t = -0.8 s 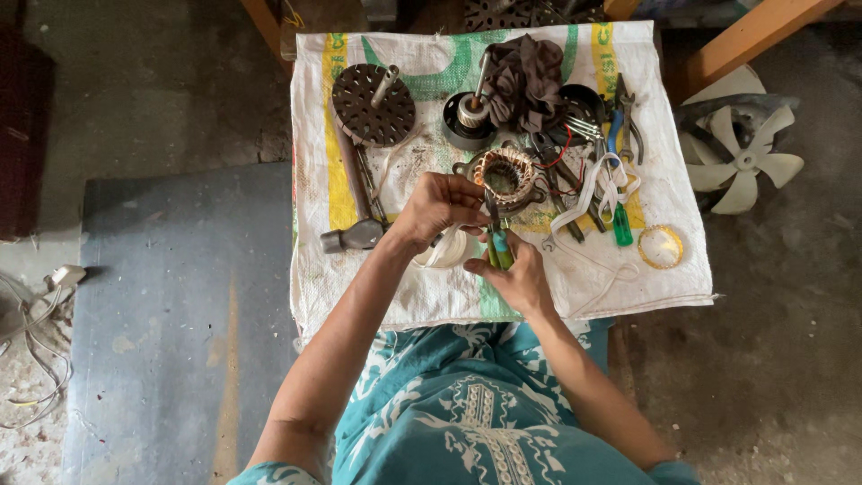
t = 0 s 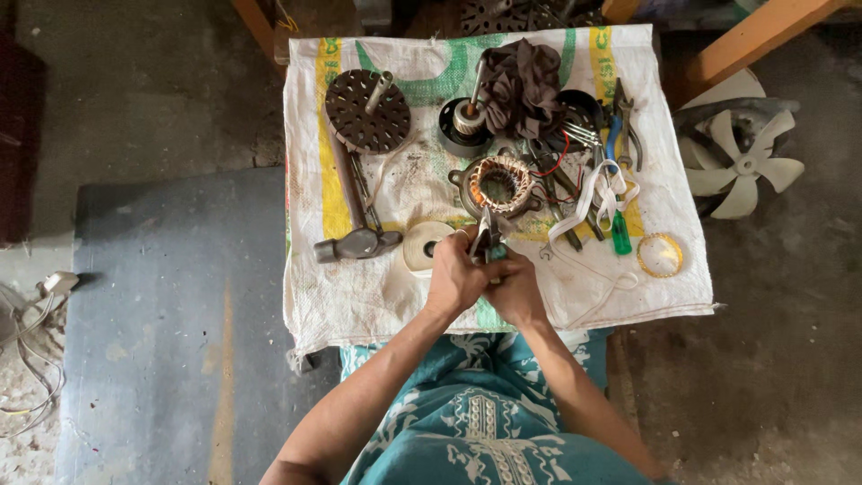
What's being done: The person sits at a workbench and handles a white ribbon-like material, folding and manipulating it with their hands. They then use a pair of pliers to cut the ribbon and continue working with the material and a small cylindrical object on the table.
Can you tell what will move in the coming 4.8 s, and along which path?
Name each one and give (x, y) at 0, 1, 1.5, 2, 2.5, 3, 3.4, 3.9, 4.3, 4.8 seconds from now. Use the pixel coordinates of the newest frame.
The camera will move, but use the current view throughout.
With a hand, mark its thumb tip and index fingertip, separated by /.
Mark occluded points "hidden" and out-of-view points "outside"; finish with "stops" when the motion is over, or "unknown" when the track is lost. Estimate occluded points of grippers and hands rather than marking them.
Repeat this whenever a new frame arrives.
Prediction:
green-handled pliers: (489, 244) (490, 244) (492, 237) (492, 245) (495, 262) (493, 262) (494, 258) (493, 256) (494, 253) (486, 262)
left hand: (513, 262)/(488, 251) (517, 258)/(491, 251) (519, 258)/(489, 235) (463, 222)/(466, 213) (457, 215)/(464, 219) (459, 216)/(466, 222) (462, 217)/(467, 223) (463, 217)/(467, 223) (466, 217)/(469, 224) (485, 243)/(477, 231)
right hand: (480, 276)/(481, 260) (481, 271)/(480, 257) (483, 270)/(482, 265) (486, 279)/(501, 260) (497, 301)/(490, 292) (496, 301)/(492, 287) (495, 297)/(496, 287) (494, 294)/(492, 281) (492, 290)/(491, 277) (470, 282)/(498, 252)

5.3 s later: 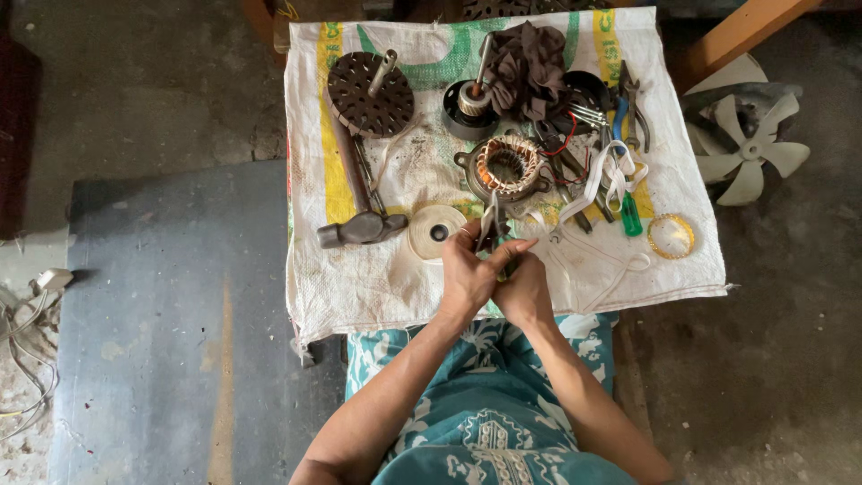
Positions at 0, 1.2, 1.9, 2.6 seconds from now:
green-handled pliers: (496, 234) (502, 241) (501, 235) (499, 266)
left hand: (518, 244)/(507, 233) (535, 234)/(519, 254) (524, 223)/(498, 213) (460, 196)/(464, 212)
right hand: (492, 271)/(494, 263) (491, 271)/(495, 257) (491, 264)/(498, 240) (514, 305)/(500, 300)

